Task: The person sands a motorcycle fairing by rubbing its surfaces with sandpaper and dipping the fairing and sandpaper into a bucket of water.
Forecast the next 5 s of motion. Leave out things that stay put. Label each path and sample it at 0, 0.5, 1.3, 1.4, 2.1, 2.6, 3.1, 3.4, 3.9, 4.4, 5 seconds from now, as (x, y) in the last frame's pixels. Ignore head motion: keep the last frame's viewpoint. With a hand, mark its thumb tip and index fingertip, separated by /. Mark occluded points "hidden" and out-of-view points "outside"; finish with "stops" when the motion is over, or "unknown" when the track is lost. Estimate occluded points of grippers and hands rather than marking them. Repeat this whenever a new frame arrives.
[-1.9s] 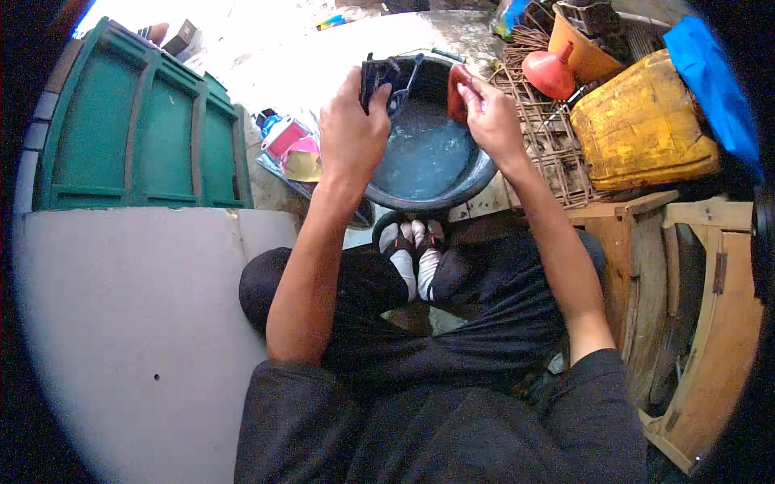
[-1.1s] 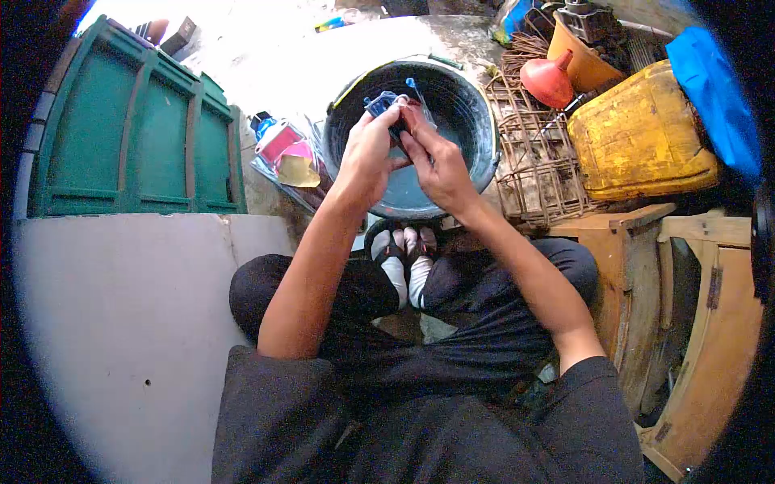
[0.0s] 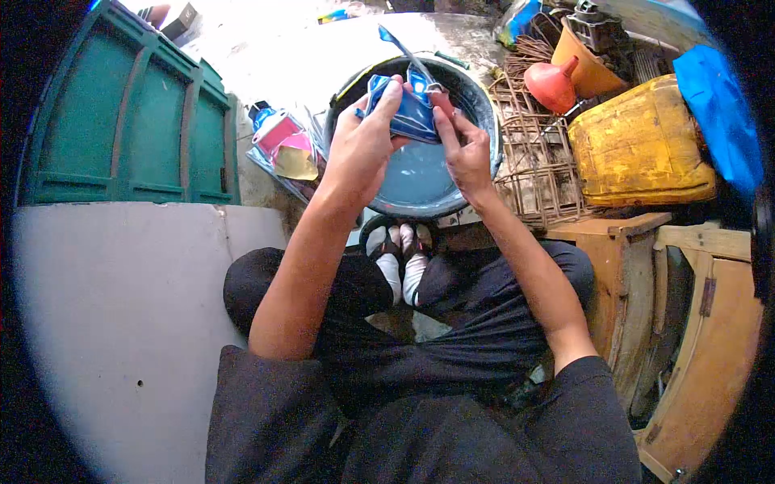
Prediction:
blue motorcycle fairing: (407, 109) (408, 105) (406, 111) (399, 110) (384, 122) (386, 126) (387, 128) (387, 129) (396, 131) (395, 133) (371, 119)
folded reddish-brown sandpaper: (440, 102) (433, 96) (446, 89) (440, 90) (433, 97) (435, 102) (426, 109) (426, 109) (432, 103) (435, 97) (420, 91)
left hand: (389, 79)/(403, 81) (399, 86)/(407, 72) (388, 72)/(399, 67) (382, 70)/(396, 68) (364, 65)/(384, 48) (344, 57)/(374, 55) (354, 61)/(380, 58) (356, 64)/(383, 60) (375, 67)/(399, 67) (368, 65)/(395, 61) (323, 59)/(349, 48)
right hand: (436, 116)/(431, 101) (432, 127)/(423, 105) (440, 112)/(436, 91) (437, 115)/(433, 94) (428, 129)/(421, 109) (433, 126)/(426, 104) (435, 126)/(425, 103) (430, 127)/(424, 105) (427, 129)/(422, 104) (431, 124)/(426, 100) (421, 137)/(410, 102)

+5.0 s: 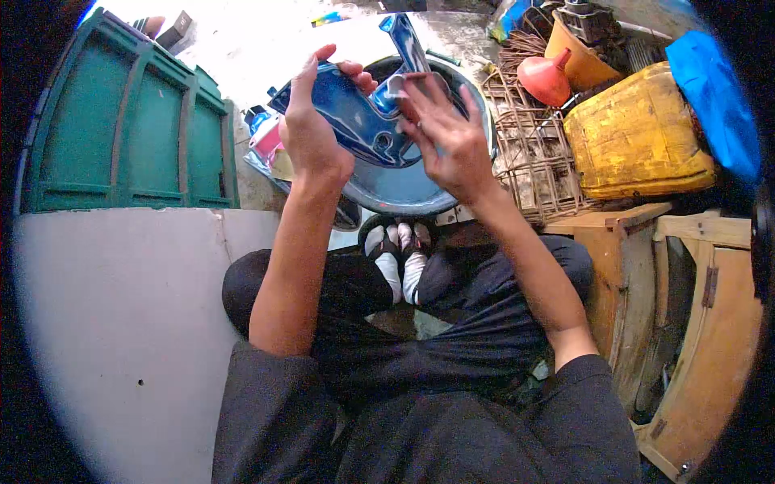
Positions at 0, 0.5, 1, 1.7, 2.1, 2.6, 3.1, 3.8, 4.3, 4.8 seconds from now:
blue motorcycle fairing: (358, 119) (353, 119) (343, 114) (354, 123) stops
folded reddish-brown sandpaper: (407, 88) (395, 91) (378, 115) (403, 95) (415, 91) (420, 87) (418, 93) (429, 88) (430, 87) (422, 104)
left hand: (308, 63)/(334, 50) (289, 64)/(312, 49) (295, 64)/(319, 52) (288, 68)/(312, 53) (284, 66)/(309, 51) (275, 69)/(302, 52) (277, 67)/(303, 50) stops
right hand: (410, 134)/(397, 100) (405, 140)/(386, 105) (411, 150)/(379, 120) (426, 132)/(401, 99) (426, 117)/(413, 93) (417, 114)/(415, 88) (418, 116)/(416, 86) (430, 106)/(421, 94) (432, 110)/(418, 78) (432, 133)/(417, 119)

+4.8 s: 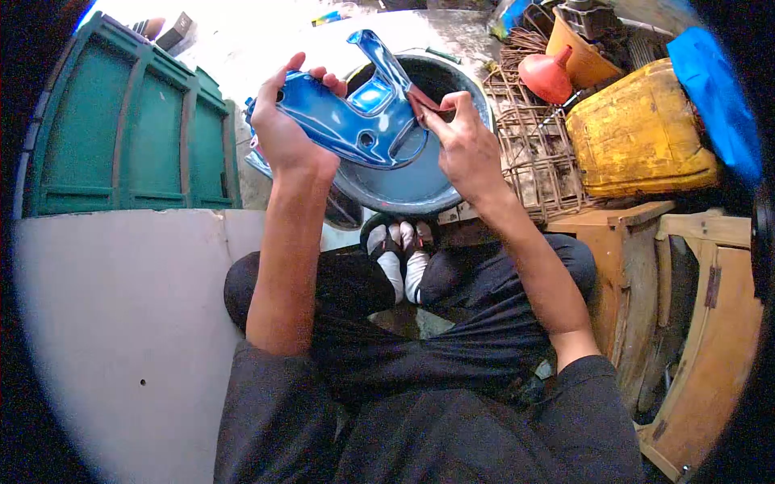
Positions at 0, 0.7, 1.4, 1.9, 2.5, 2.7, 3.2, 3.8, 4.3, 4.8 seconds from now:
blue motorcycle fairing: (349, 121) (353, 123) (359, 124) (361, 125) (355, 118) (348, 115) (343, 112) stops
folded reddish-brown sandpaper: (421, 103) (414, 107) (421, 102) (421, 105) (428, 96) (428, 96) (423, 97) (417, 106) (406, 120) (416, 111)
left hand: (279, 71)/(304, 54) (285, 73)/(310, 58) (289, 77)/(311, 64) (292, 79)/(311, 68) (275, 79)/(294, 65) (263, 77)/(284, 61) (254, 80)/(276, 63) (252, 82)/(274, 57) stops
right hand: (432, 132)/(417, 118) (429, 135)/(418, 122) (431, 132)/(423, 116) (427, 131)/(426, 121) (436, 127)/(427, 113) (439, 128)/(424, 110) (439, 128)/(418, 111) (433, 140)/(413, 123) (420, 147)/(400, 133) (437, 132)/(415, 118)

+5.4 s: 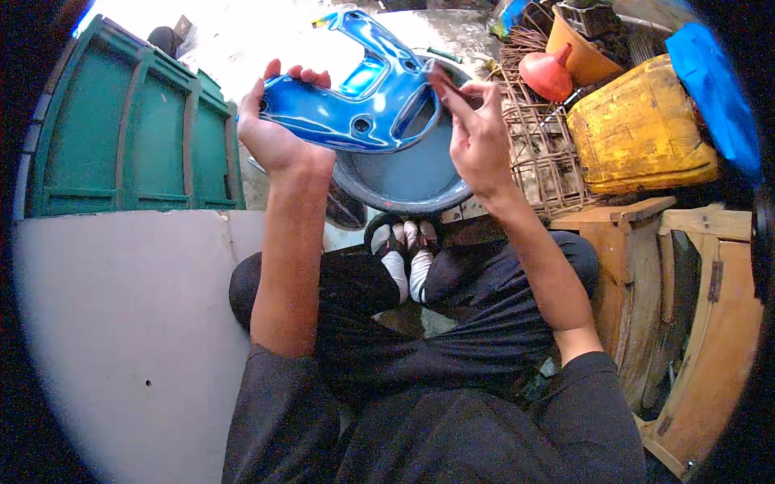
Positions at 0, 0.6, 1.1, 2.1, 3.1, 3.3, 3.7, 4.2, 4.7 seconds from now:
blue motorcycle fairing: (356, 106) (371, 107) (351, 108) (346, 114) (344, 112) (345, 112) (335, 108) stops
folded reddish-brown sandpaper: (440, 81) (456, 79) (430, 97) (414, 110) (423, 97) (429, 96) (411, 110) (426, 89) (413, 105)
left hand: (253, 83)/(276, 60) (279, 63)/(311, 51) (291, 77)/(325, 58) (276, 66)/(329, 51) (272, 71)/(321, 51) (273, 70)/(323, 52) (265, 68)/(311, 48) stops
right hand: (460, 116)/(437, 75) (465, 122)/(448, 76) (442, 131)/(425, 97) (447, 137)/(407, 111) (451, 129)/(409, 94) (451, 128)/(412, 92) (443, 138)/(401, 112) (453, 127)/(413, 91) (444, 133)/(403, 105)

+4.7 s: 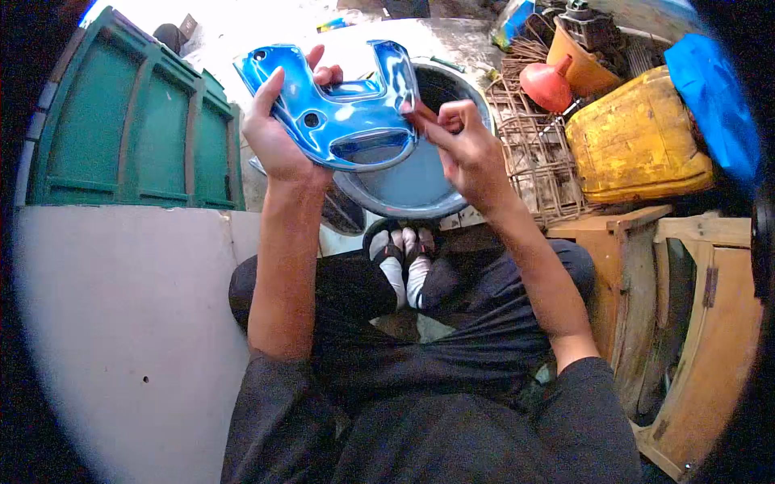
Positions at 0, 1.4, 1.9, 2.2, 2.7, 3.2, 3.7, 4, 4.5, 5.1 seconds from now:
blue motorcycle fairing: (344, 115) (347, 118) (356, 118) (353, 116) (347, 114) (362, 117) (378, 124) (372, 123) (371, 124) (377, 128)
folded reddish-brown sandpaper: (418, 113) (418, 112) (433, 90) (425, 89) (421, 106) (431, 109) (460, 69) (451, 81) (458, 67) (445, 78)
left hand: (276, 72)/(323, 52) (290, 77)/(332, 57) (293, 72)/(337, 54) (289, 73)/(332, 55) (282, 75)/(327, 55) (301, 69)/(353, 52) (314, 71)/(364, 54) (315, 70)/(364, 54) (332, 77)/(365, 54) (338, 82)/(366, 57)
right hand: (446, 141)/(408, 113) (443, 135)/(409, 102) (454, 125)/(418, 92) (451, 123)/(413, 93) (449, 127)/(414, 99) (459, 123)/(424, 98) (474, 104)/(446, 70) (474, 104)/(445, 69) (474, 100)/(452, 63) (467, 111)/(432, 90)

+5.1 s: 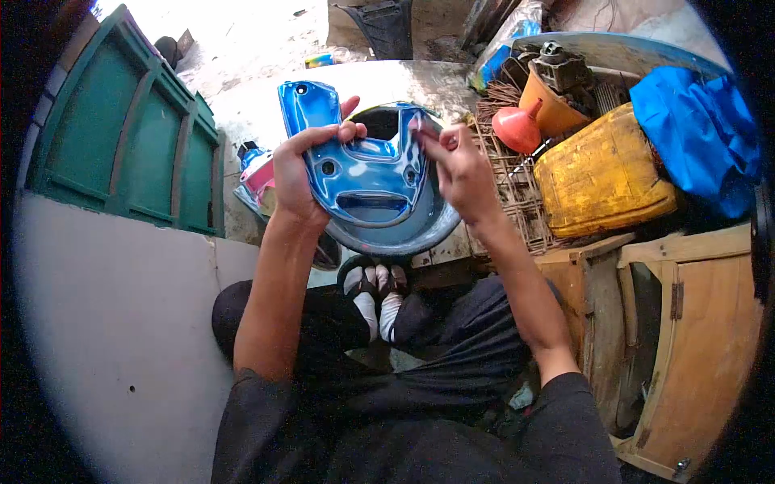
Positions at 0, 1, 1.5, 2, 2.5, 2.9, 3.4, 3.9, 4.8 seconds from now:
blue motorcycle fairing: (361, 171) (369, 182) (368, 181) (371, 183) (375, 181) (372, 181) (368, 176) (364, 176) (374, 182)
folded reddish-brown sandpaper: (423, 126) (421, 128) (412, 135) (412, 134) (414, 137) (420, 128) (422, 131) (425, 132) (444, 125)
left hand: (331, 128)/(355, 104) (362, 143)/(385, 117) (362, 141)/(385, 116) (366, 142)/(387, 118) (379, 149)/(395, 124) (373, 148)/(389, 122) (349, 136)/(375, 112) (347, 134)/(375, 111) (374, 151)/(397, 122)
right hand: (440, 156)/(411, 137) (440, 160)/(415, 137) (438, 166)/(410, 143) (441, 163)/(409, 138) (439, 169)/(409, 143) (436, 169)/(405, 139) (442, 167)/(413, 136) (445, 165)/(414, 134) (452, 165)/(432, 133)

